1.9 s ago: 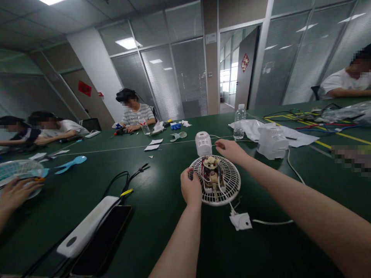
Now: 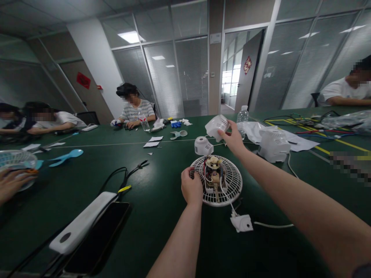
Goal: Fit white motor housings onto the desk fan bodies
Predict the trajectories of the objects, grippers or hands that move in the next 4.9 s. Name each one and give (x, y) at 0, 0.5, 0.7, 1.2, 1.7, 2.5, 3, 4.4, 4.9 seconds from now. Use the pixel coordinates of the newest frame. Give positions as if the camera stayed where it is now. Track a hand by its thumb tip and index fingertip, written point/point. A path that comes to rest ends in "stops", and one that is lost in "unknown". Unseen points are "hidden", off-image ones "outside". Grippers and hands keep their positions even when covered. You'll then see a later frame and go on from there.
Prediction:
desk fan body with round white grille and motor: (215, 179) (216, 180) (217, 181) (220, 186) (217, 186) stops
white vented motor housing: (217, 127) (225, 160) (225, 162) (219, 164) (217, 164) (218, 166) stops
left hand: (194, 172)/(194, 168) (195, 172)/(194, 168) (197, 171)/(197, 166) (208, 170)/(203, 159) (209, 169)/(201, 159) (208, 169)/(207, 162) (217, 172)/(206, 159) (219, 172)/(206, 159) (220, 172)/(206, 161)
right hand: (219, 131)/(226, 120) (235, 172)/(239, 149) (234, 174)/(239, 151) (228, 183)/(235, 155) (225, 183)/(229, 156) (226, 184)/(232, 155) (225, 188)/(230, 155) (224, 188)/(226, 157) (224, 188)/(223, 161)

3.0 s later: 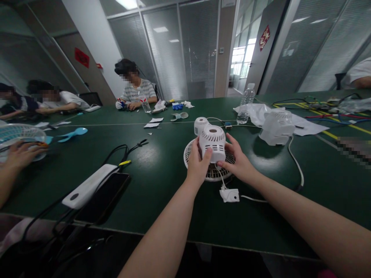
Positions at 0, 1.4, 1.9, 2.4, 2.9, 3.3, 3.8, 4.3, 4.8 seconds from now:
left hand: (211, 147)/(202, 136) (213, 148)/(202, 136) (214, 149)/(202, 138) (211, 148)/(203, 140) (213, 149)/(202, 140) (218, 153)/(202, 136) stops
right hand: (217, 163)/(227, 133) (217, 164)/(223, 134) (218, 164)/(220, 140) (217, 163)/(220, 141) (217, 164)/(224, 135) stops

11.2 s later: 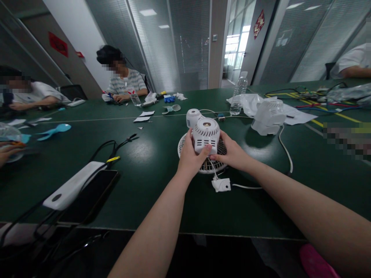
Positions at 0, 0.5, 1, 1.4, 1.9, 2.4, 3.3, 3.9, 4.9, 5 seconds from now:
left hand: (210, 145)/(193, 127) (212, 147)/(194, 128) (193, 141)/(193, 130) (195, 147)/(196, 134) (195, 146)/(196, 138) (197, 143)/(195, 133) (204, 149)/(196, 131) (202, 148)/(197, 132) (204, 142)/(195, 134) (203, 140)/(194, 133)
right hand: (210, 157)/(213, 128) (210, 155)/(211, 128) (216, 152)/(217, 125) (209, 154)/(223, 120) (221, 147)/(220, 122) (219, 151)/(220, 121) (220, 152)/(221, 123) (219, 150)/(220, 125) (216, 141)/(219, 132) (217, 140)/(217, 135)

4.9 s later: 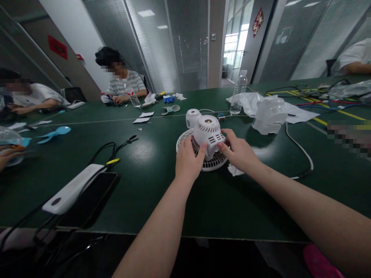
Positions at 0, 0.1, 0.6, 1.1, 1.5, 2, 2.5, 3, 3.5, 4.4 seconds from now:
desk fan body with round white grille and motor: (203, 151) (203, 151) (204, 152) (203, 152) (204, 152) (207, 154) (209, 154) (210, 154) (213, 156) (214, 157)
left hand: (205, 143)/(195, 134) (203, 141)/(194, 134) (197, 140)/(191, 133) (211, 152)/(192, 128) (208, 152)/(189, 125) (205, 152)/(188, 127) (207, 153)/(191, 131) (206, 152)/(192, 130) (208, 153)/(193, 130) (210, 154)/(196, 133)
right hand: (217, 142)/(219, 132) (217, 141)/(217, 135) (214, 147)/(217, 151) (213, 148)/(213, 156) (221, 141)/(221, 147) (218, 148)/(215, 129) (218, 148)/(215, 132) (214, 152)/(215, 126) (214, 150)/(217, 127) (216, 149)/(218, 127)

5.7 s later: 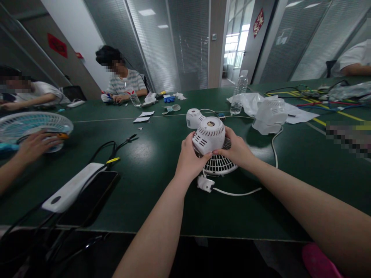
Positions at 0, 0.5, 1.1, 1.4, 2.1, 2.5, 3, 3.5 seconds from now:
left hand: (209, 153)/(196, 132) (208, 152)/(195, 132) (208, 151)/(195, 132) (209, 153)/(195, 133) (210, 156)/(195, 133) (210, 154)/(196, 134) (210, 155)/(196, 134) (210, 147)/(199, 140)
right hand: (215, 151)/(219, 125) (215, 150)/(219, 124) (214, 152)/(219, 124) (214, 152)/(218, 125) (215, 148)/(218, 126) (216, 148)/(218, 129) (217, 148)/(219, 129) (222, 141)/(219, 130)

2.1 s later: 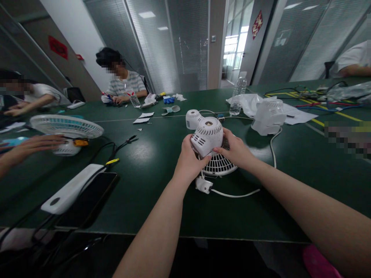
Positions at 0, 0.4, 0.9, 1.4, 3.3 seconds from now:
white vented motor housing: (208, 136) (208, 136) (209, 136) (209, 136) (221, 135)
left hand: (209, 157)/(195, 134) (209, 155)/(195, 135) (209, 155)/(195, 135) (209, 148)/(199, 141) (183, 152)/(181, 144)
right hand: (215, 148)/(217, 127) (215, 149)/(217, 130) (216, 148)/(218, 130) (221, 142)/(218, 131) (225, 152)/(233, 129)

